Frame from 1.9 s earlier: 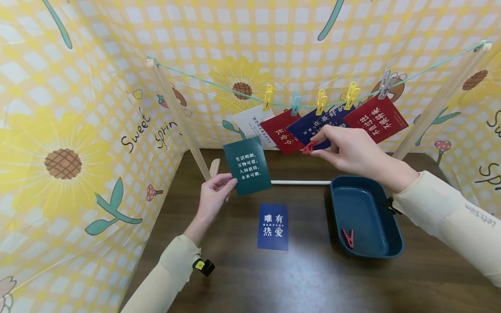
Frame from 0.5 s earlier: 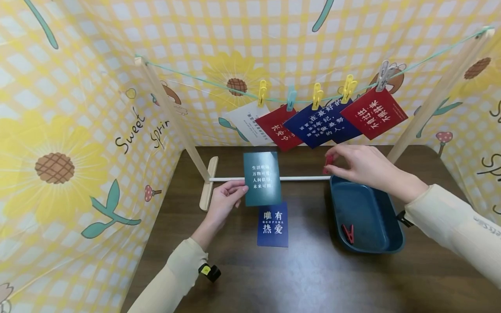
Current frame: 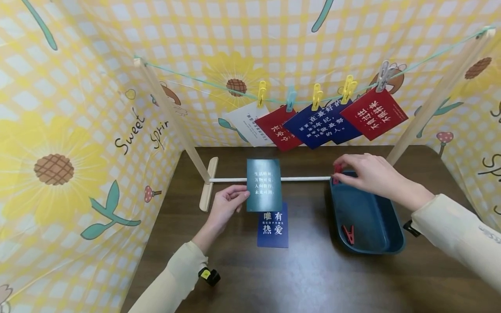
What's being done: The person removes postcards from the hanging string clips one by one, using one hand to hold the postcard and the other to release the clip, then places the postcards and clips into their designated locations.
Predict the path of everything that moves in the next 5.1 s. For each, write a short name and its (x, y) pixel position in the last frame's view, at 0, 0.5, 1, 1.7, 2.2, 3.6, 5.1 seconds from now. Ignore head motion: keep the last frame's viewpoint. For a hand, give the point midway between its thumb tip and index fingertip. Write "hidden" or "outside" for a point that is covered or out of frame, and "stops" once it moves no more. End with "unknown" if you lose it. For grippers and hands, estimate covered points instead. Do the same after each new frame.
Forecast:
dark green postcard: (264, 185) (266, 190) (268, 198) (271, 206) (271, 209) (272, 221) (273, 222)
red clothespin: (337, 174) (344, 182) (348, 192) (353, 200) (356, 205) (358, 215) (362, 233)
left hand: (240, 191) (243, 195) (246, 202) (249, 209) (250, 212) (250, 221) (250, 223)
right hand: (325, 172) (331, 181) (333, 190) (338, 198) (343, 202) (343, 211) (349, 224)

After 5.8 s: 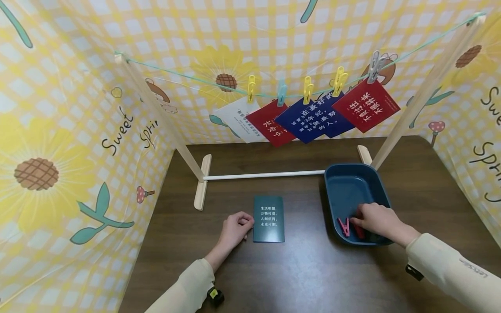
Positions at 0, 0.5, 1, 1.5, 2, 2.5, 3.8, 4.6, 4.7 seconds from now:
left hand: (245, 219) (245, 219) (245, 220) (244, 220) (243, 221) (244, 219) (236, 184) (229, 161) (228, 158)
right hand: (344, 221) (344, 221) (344, 222) (345, 219) (347, 217) (346, 215) (306, 171) (273, 143) (269, 140)

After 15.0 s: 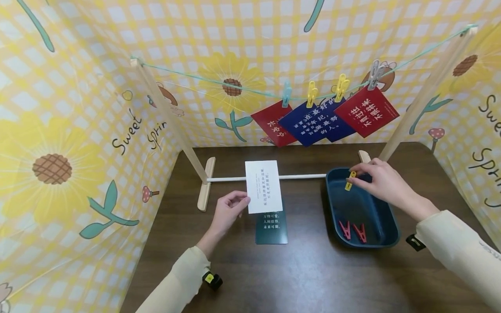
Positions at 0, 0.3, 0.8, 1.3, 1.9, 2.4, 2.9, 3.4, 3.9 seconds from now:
white postcard: (264, 186) (268, 194) (268, 200) (266, 205) (265, 210) (266, 214) (267, 217) stops
yellow clothespin: (350, 181) (353, 188) (358, 194) (360, 201) (361, 206) (361, 209) (362, 212) (365, 212) (371, 220)
left hand: (242, 197) (245, 203) (247, 209) (246, 212) (245, 216) (246, 218) (246, 221) stops
right hand: (340, 176) (343, 183) (346, 190) (348, 197) (349, 203) (349, 204) (349, 207) (350, 208) (358, 214)

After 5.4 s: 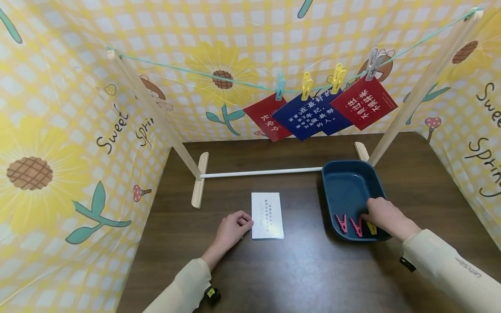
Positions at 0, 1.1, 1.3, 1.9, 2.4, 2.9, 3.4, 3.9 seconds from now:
left hand: (244, 221) (243, 216) (242, 216) (239, 208) (243, 197) (248, 181) (250, 161) (251, 139)
right hand: (354, 216) (355, 215) (355, 214) (346, 208) (333, 186) (318, 169) (301, 153) (288, 122)

